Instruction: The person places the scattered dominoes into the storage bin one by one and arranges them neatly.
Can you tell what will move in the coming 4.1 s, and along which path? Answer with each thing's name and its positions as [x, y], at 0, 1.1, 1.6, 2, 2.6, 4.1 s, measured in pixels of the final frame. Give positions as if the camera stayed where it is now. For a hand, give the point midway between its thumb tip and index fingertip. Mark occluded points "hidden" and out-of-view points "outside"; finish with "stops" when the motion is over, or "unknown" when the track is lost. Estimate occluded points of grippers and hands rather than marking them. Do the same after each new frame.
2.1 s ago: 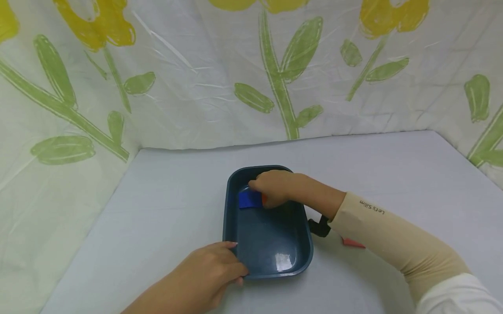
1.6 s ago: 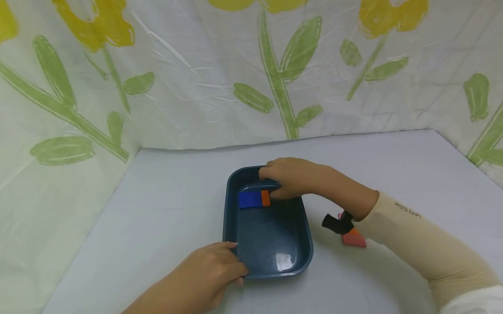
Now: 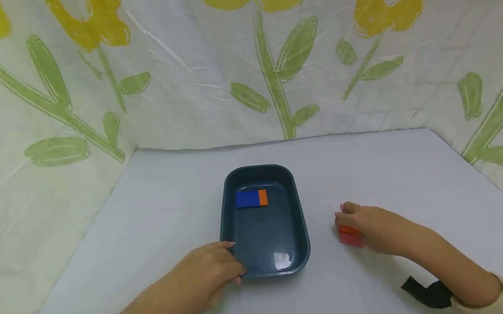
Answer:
orange domino: [349, 229] [340, 231] [335, 232] [334, 224] [316, 201] [273, 193]
right hand: [349, 236] [337, 237] [331, 237] [328, 232] [312, 207] [269, 198]

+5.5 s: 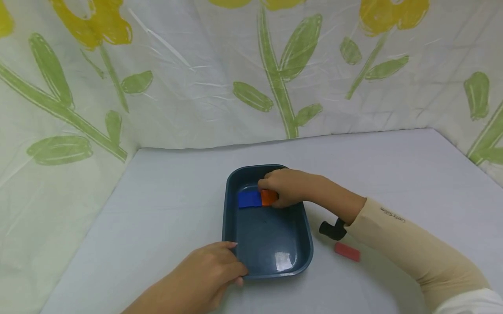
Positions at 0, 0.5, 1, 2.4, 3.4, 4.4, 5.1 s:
pink domino: [347, 252] [347, 252] [347, 252] [342, 254] [332, 233] [293, 213] [271, 215]
right hand: [264, 200] [284, 193] [333, 229] [334, 258] [325, 238] [291, 220] [268, 219]

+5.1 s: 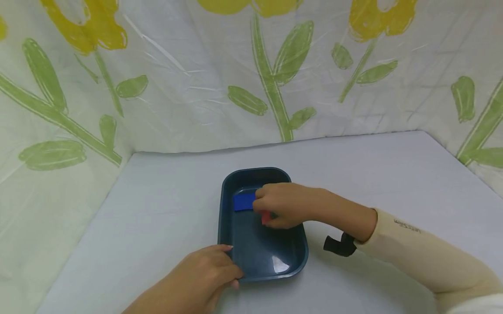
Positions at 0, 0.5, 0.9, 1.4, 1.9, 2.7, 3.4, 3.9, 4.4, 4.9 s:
pink domino: [266, 216] [253, 222] [247, 225] [244, 225] [239, 224] [237, 215] stops
right hand: [264, 221] [248, 225] [242, 226] [239, 227] [241, 238] [242, 242] [243, 241] [271, 229] [325, 213] [335, 220]

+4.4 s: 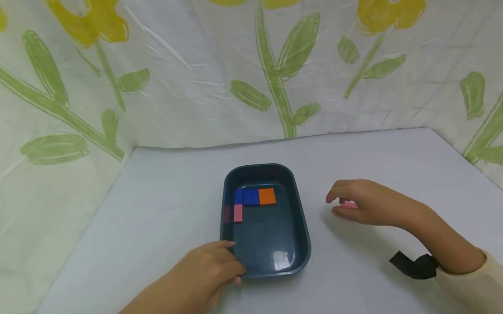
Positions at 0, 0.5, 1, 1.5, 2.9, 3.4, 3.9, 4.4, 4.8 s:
pink domino: [346, 213] [346, 214] [341, 219] [340, 221] [329, 209] [321, 206] [308, 201] [296, 198] [284, 198]
right hand: [329, 211] [339, 218] [334, 225] [335, 227] [324, 217] [315, 213] [304, 207] [293, 205] [280, 204]

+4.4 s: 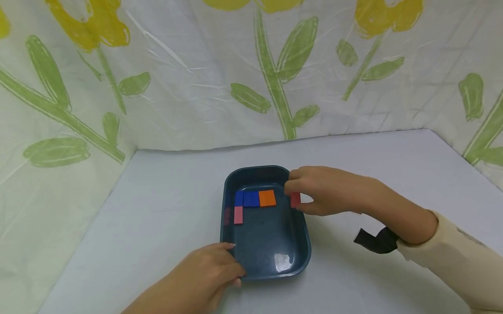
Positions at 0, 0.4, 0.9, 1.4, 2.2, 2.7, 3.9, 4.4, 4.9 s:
pink domino: [296, 200] [284, 199] [269, 203] [257, 211] [245, 217] stops
right hand: [293, 207] [280, 206] [265, 209] [253, 213] [244, 220] [243, 221] [257, 229] [255, 226] [265, 206]

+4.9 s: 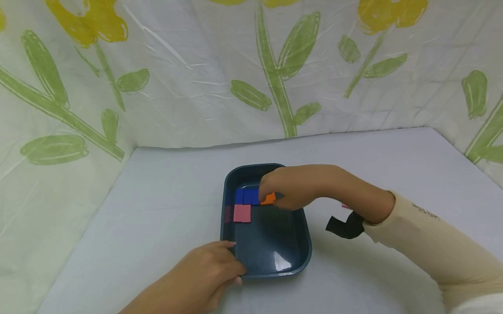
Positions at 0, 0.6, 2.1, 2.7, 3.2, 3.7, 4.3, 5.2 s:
pink domino: [346, 207] [346, 207] [349, 204] [345, 201] [337, 200] [326, 196] [305, 193] [276, 202]
right hand: [266, 205] [315, 202] [344, 207] [341, 205] [331, 207] [321, 203] [300, 202] [273, 210]

